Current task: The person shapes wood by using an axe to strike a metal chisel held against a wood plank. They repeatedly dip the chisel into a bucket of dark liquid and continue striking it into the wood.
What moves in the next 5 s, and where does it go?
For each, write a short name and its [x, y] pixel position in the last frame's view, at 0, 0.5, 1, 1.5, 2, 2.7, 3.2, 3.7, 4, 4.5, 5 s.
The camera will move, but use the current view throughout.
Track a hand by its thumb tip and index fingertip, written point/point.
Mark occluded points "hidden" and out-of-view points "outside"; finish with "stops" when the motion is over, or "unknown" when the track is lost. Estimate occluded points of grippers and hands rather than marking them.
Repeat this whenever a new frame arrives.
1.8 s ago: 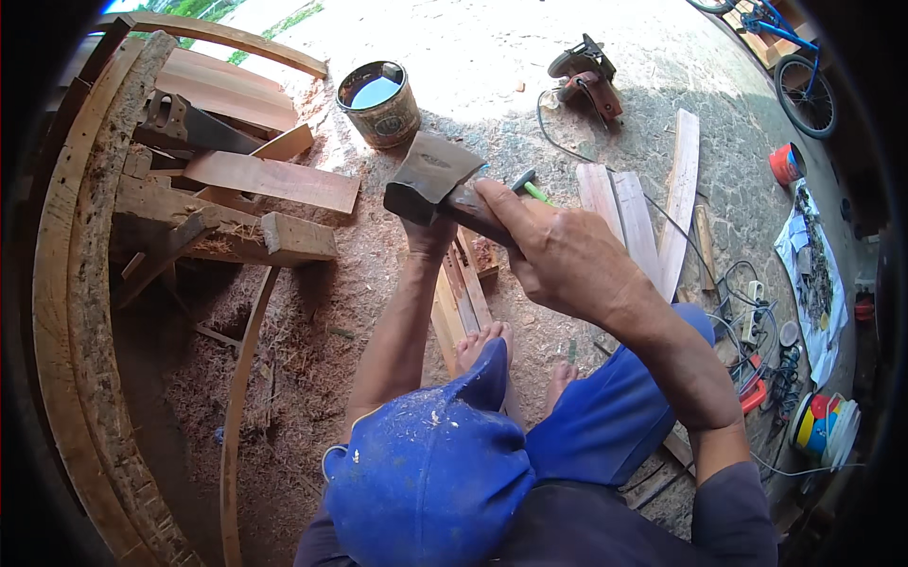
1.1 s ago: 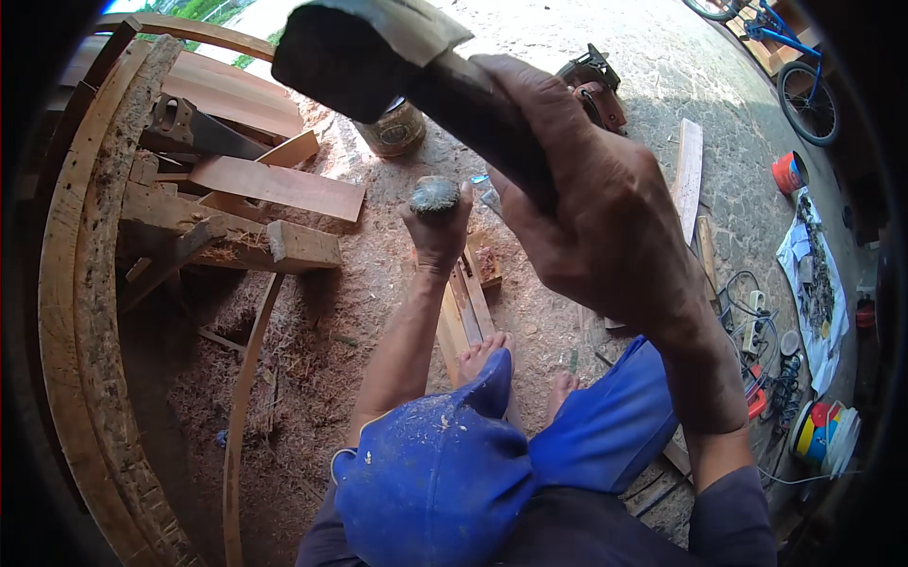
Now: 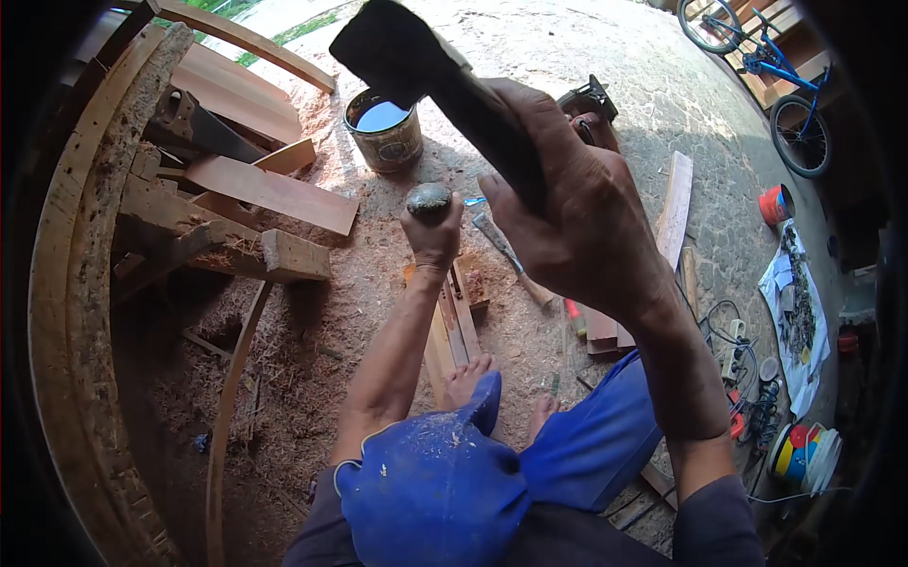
axe with wooden handle: [447, 92] [436, 148] [535, 247] [576, 263] [582, 260] [587, 265] [589, 269] [585, 270] [530, 251] [564, 196] [517, 259]
long chisel with frayed handle end: [428, 206] [418, 199] [430, 211] [436, 215] [437, 230] [404, 201] [429, 238] [411, 247] [458, 258] [468, 264] [464, 265]
left hand: [461, 203]/[453, 203] [452, 186]/[447, 183] [447, 172]/[444, 178] [444, 172]/[443, 181] [460, 181]/[455, 192] [446, 193]/[433, 204] [461, 219]/[457, 238] [448, 228]/[442, 243] [491, 249]/[478, 245] [485, 260]/[473, 264] [496, 245]/[486, 235]
right hand: [507, 195]/[497, 109] [502, 219]/[480, 153] [538, 288]/[540, 240] [560, 297]/[567, 265] [564, 292]/[571, 266] [570, 297]/[575, 266] [572, 300]/[579, 267] [565, 309]/[574, 265] [543, 310]/[558, 235] [554, 281]/[578, 181] [534, 314]/[540, 263]

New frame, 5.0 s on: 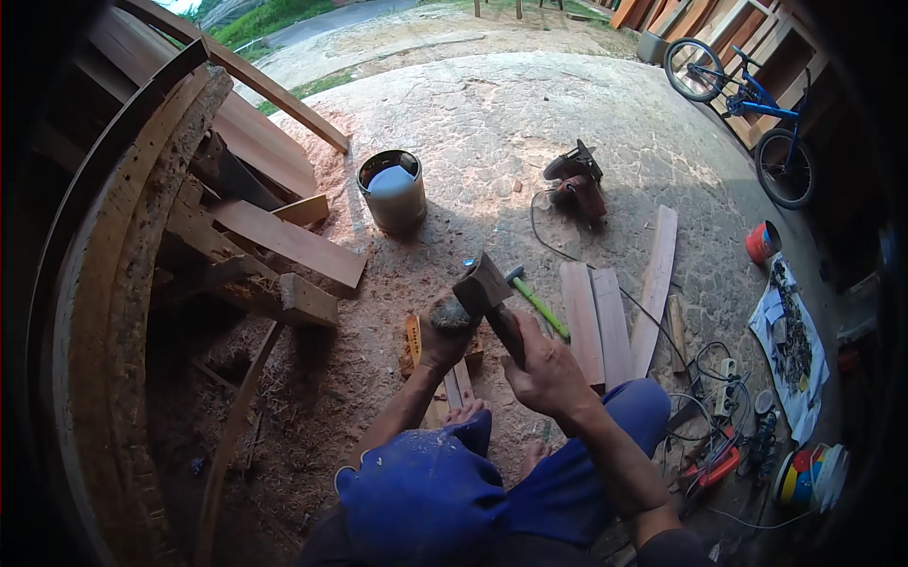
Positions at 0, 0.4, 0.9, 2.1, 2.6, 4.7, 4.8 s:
axe with wooden handle: [494, 308] [543, 338] [543, 331] [495, 310] [447, 286] [562, 167] [525, 174]
long chisel with frayed handle end: [448, 316] [444, 318] [426, 276] [423, 275] [413, 298] [430, 278] [431, 278]
left hand: [477, 298]/[468, 289] [479, 301]/[462, 306] [456, 264]/[446, 275] [457, 269]/[445, 270] [456, 279]/[449, 265] [457, 274]/[449, 276] [458, 276]/[449, 275]
right hand: [510, 356]/[514, 311] [526, 372]/[535, 342] [521, 361]/[527, 335] [501, 352]/[513, 300] [499, 329]/[481, 278] [498, 220]/[507, 136] [499, 260]/[495, 198]

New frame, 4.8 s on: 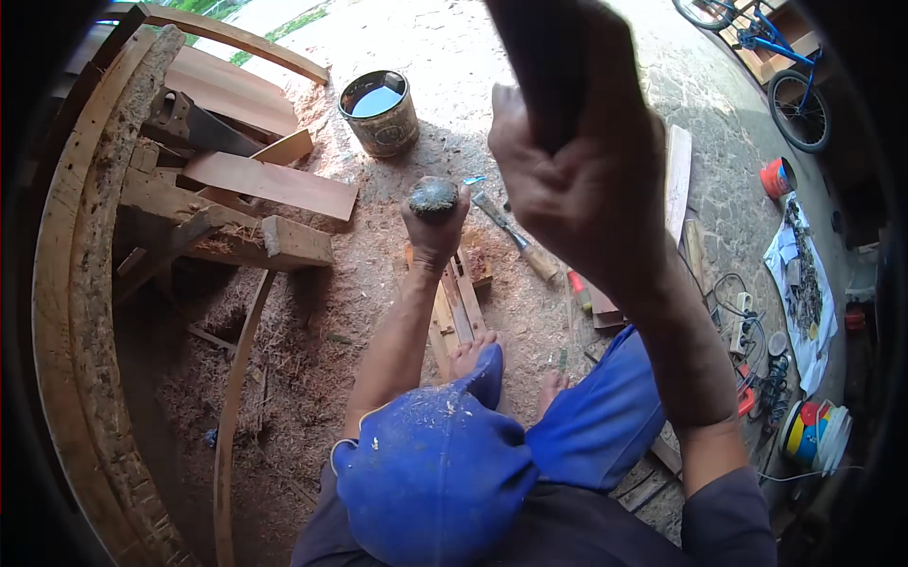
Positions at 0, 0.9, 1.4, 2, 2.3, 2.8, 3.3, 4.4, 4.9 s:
axe with wooden handle: [543, 64] [471, 177] [477, 197] [517, 208] [554, 220] [575, 229] stops
long chisel with frayed handle end: [434, 200] [435, 211] [454, 234] [430, 197] [433, 190] [428, 197] [389, 273] [421, 179] [405, 198]
left hand: [464, 196]/[454, 195] [466, 198]/[456, 187] [466, 198]/[456, 184] [434, 154]/[435, 161] [449, 158]/[448, 167] [439, 151]/[438, 163] [467, 285]/[456, 230] [457, 165]/[449, 180] [443, 176]/[435, 191]
right hand: [516, 169]/[508, 92] [528, 237]/[506, 165] [520, 236]/[498, 183] [518, 245]/[519, 196] [541, 260]/[546, 216] [555, 259]/[563, 228] stops

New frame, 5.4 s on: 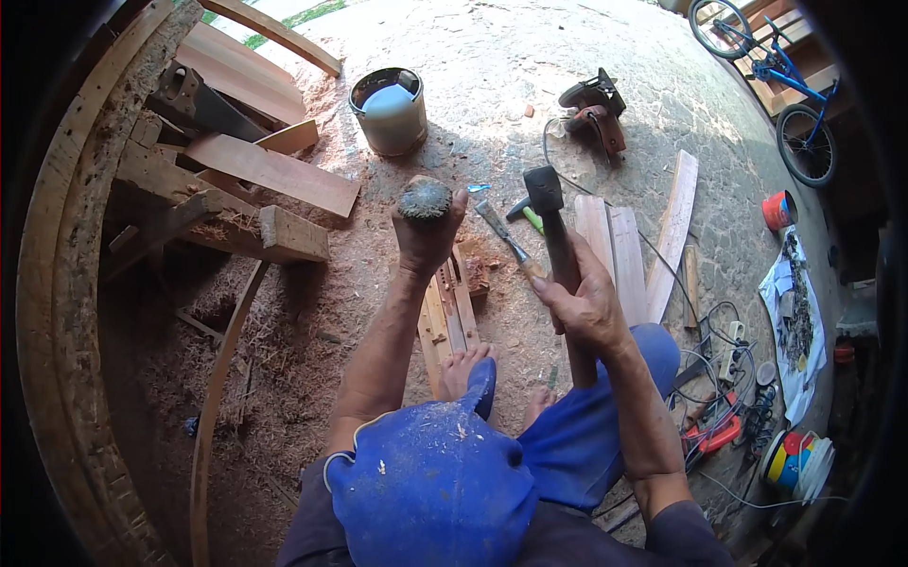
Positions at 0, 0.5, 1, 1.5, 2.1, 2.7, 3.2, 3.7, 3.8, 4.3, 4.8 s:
axe with wooden handle: [556, 234] [462, 197] [484, 195] [474, 214] [470, 223] [479, 237] [487, 237] [469, 208] [472, 248] [458, 219] [495, 102]
long chisel with frayed handle end: [424, 206] [434, 211] [444, 217] hidden hidden hidden hidden [443, 234] [444, 232] [447, 223] [451, 214]
left hand: [462, 196]/[450, 204] [472, 198]/[460, 184] [474, 193]/[466, 184] [472, 192]/[466, 181] [491, 211]/[477, 197] [485, 218]/[471, 200] [477, 230]/[455, 206] [475, 225]/[459, 215] [478, 242]/[461, 225] [479, 216]/[467, 215] [473, 204]/[465, 210]
right hand: [540, 282]/[552, 230] [516, 260]/[505, 195] [529, 267]/[523, 192] [521, 270]/[512, 207] [534, 280]/[522, 219] [530, 289]/[517, 229] [516, 284]/[503, 229] [524, 253]/[518, 194] [521, 297]/[507, 245] [525, 252]/[513, 197] [524, 229]/[524, 158]

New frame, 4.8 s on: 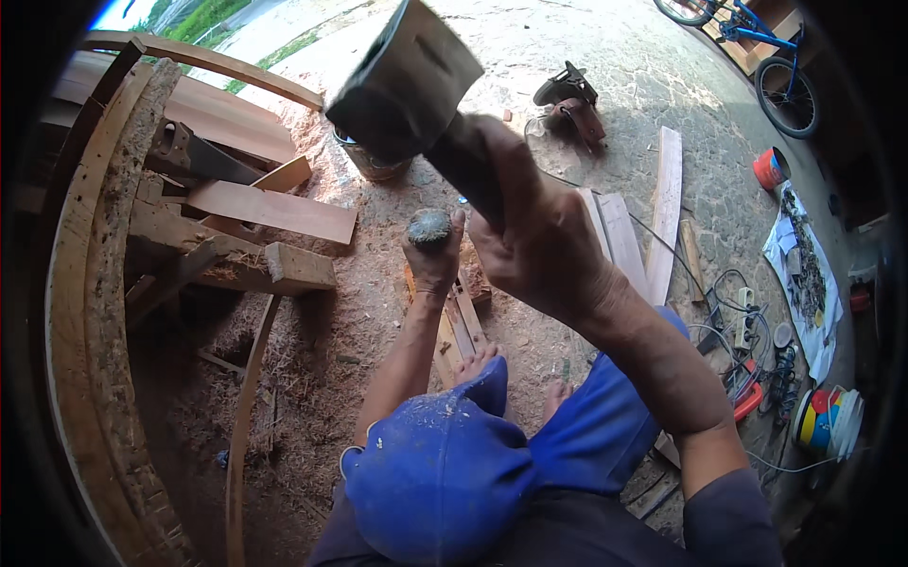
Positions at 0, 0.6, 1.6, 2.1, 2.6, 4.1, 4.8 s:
axe with wooden handle: [437, 125] [438, 213] [532, 228] [531, 222] [535, 225] [466, 223] [442, 227]
long chisel with frayed handle end: [430, 231] [415, 235] [415, 223] [390, 198] [402, 210] [401, 215] [405, 220]
left hand: [449, 219]/[443, 225] [438, 198]/[430, 197] [452, 235]/[426, 216] [422, 192]/[413, 193] [435, 196]/[424, 204] [434, 205]/[424, 203] [443, 214]/[435, 204]
right hand: [486, 234]/[471, 171] [493, 243]/[474, 208] [527, 264]/[532, 228] [520, 261]/[523, 231] [523, 259]/[527, 228] [494, 277]/[490, 218] [496, 275]/[477, 222]

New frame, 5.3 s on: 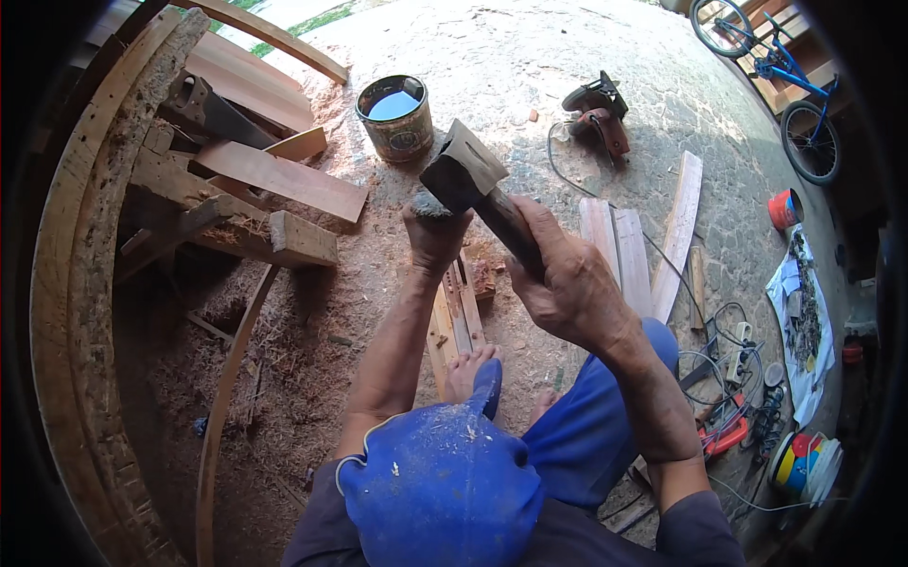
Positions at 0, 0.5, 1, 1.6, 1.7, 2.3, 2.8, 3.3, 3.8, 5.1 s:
axe with wooden handle: [485, 196] [492, 164] [474, 184] [471, 198] [483, 100] [489, 98] [471, 229] [495, 257] [486, 255] [540, 205]
long chisel with frayed handle end: [433, 207] [436, 209] [439, 210] [439, 198] [439, 196] [436, 211] [455, 248] [474, 286] hidden [437, 217]
left hand: [477, 197]/[466, 181] [467, 202]/[460, 198] [471, 192]/[461, 182] [469, 198]/[464, 192] [466, 193]/[462, 196] [469, 204]/[459, 206] [475, 218]/[464, 207] [495, 258]/[487, 243] [495, 259]/[485, 244] [452, 167]/[448, 178]
right hand: [525, 265]/[520, 197] [542, 248]/[537, 163] [524, 250]/[513, 181] [530, 268]/[519, 195] [548, 217]/[542, 116] [543, 223]/[553, 119] [529, 292]/[521, 224] [541, 302]/[527, 251] [534, 305]/[518, 256] [537, 234]/[539, 209]

